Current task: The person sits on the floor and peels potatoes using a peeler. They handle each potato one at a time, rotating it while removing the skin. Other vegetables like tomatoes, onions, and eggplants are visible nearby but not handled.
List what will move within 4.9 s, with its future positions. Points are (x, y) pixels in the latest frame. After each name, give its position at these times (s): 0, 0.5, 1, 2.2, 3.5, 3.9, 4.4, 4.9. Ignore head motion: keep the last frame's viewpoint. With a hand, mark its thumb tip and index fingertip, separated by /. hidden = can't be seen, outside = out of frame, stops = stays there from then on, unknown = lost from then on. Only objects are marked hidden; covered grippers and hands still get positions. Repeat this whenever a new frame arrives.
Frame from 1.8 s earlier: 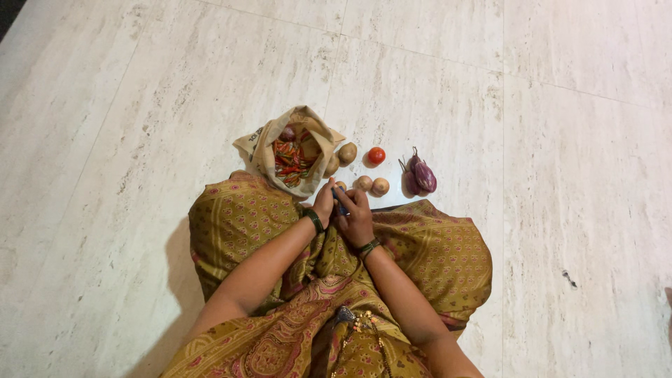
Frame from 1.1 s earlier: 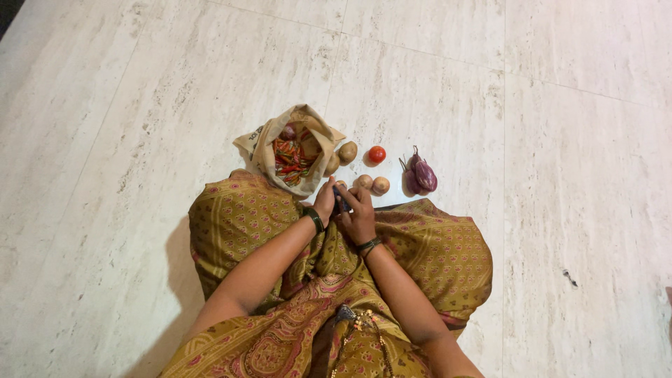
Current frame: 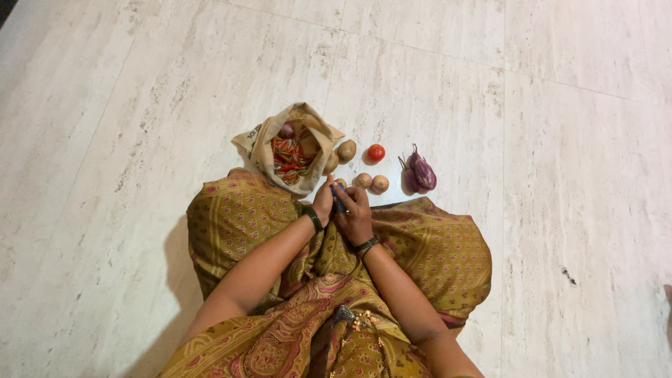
blue cloth: (339, 200) (340, 196) (351, 190) (348, 190) (341, 192) (342, 193) (334, 198) (333, 195)
right hand: (338, 202)/(335, 184) (346, 201)/(342, 180) (354, 188)/(354, 178) (351, 189)/(352, 180) (348, 193)/(349, 183) (348, 193)/(349, 183) (340, 201)/(340, 188) (332, 204)/(333, 194)

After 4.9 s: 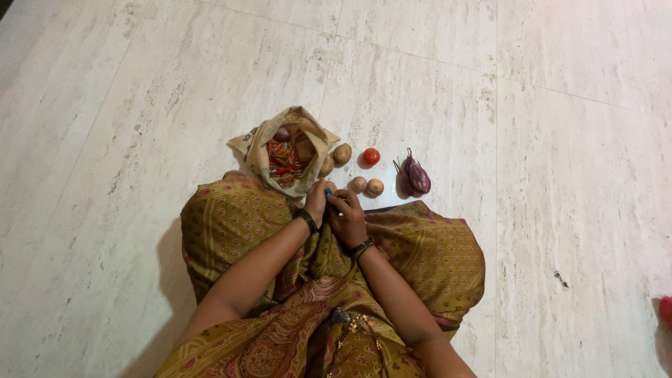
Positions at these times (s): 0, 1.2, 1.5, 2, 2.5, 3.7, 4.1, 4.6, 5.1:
right hand: (329, 206)/(330, 196) (331, 207)/(332, 196) (347, 194)/(349, 186) (341, 201)/(342, 191) (335, 205)/(336, 195) (342, 201)/(343, 191) (334, 206)/(336, 195) stops

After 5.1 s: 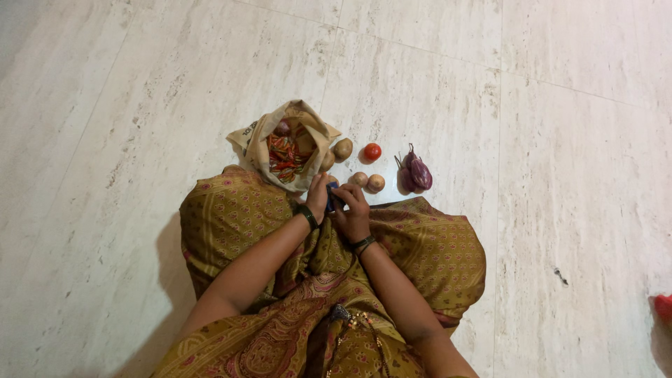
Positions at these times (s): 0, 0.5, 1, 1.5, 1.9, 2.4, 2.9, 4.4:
blue cloth: (333, 196) (362, 182) (405, 189) (402, 193) (400, 194) (402, 198) (396, 198) (403, 194)
brown potato: (330, 183) (339, 181) (337, 176) (340, 170) stops
left hand: (324, 172)/(333, 180) (332, 168)/(341, 174) (343, 185)/(337, 169) (348, 177)/(339, 163) (344, 171)/(336, 155) (335, 145)/(334, 142) (313, 145)/(304, 121) (286, 105)/(285, 111)
right hand: (335, 201)/(335, 190) (367, 178)/(368, 174) (412, 182)/(413, 175) (410, 186)/(412, 178) (408, 185)/(410, 179) (409, 188)/(409, 182) (403, 192)/(399, 183) (402, 192)/(404, 182)

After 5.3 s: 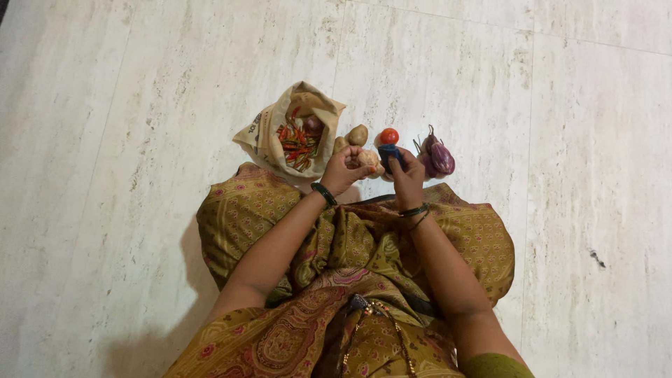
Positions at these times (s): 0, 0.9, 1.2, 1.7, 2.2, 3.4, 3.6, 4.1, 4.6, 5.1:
blue cloth: (390, 158) (390, 166) (378, 166) (380, 166) (388, 166) (387, 163) (385, 164) (390, 167) (381, 163) (371, 167)
left hand: (370, 168)/(365, 153) (374, 174)/(374, 159) (372, 174)/(370, 165) (373, 175)/(374, 163) (375, 178)/(376, 160) (375, 176)/(375, 161) (376, 176)/(374, 162) (375, 180)/(377, 161) (372, 177)/(373, 161) (371, 171)/(370, 158)
right hand: (391, 156)/(388, 149) (390, 168)/(390, 159) (384, 171)/(380, 162) (389, 172)/(383, 160) (390, 170)/(386, 158) (389, 170)/(388, 157) (390, 171)/(387, 158) (389, 169)/(387, 159) (387, 171)/(383, 158) (379, 176)/(373, 166)

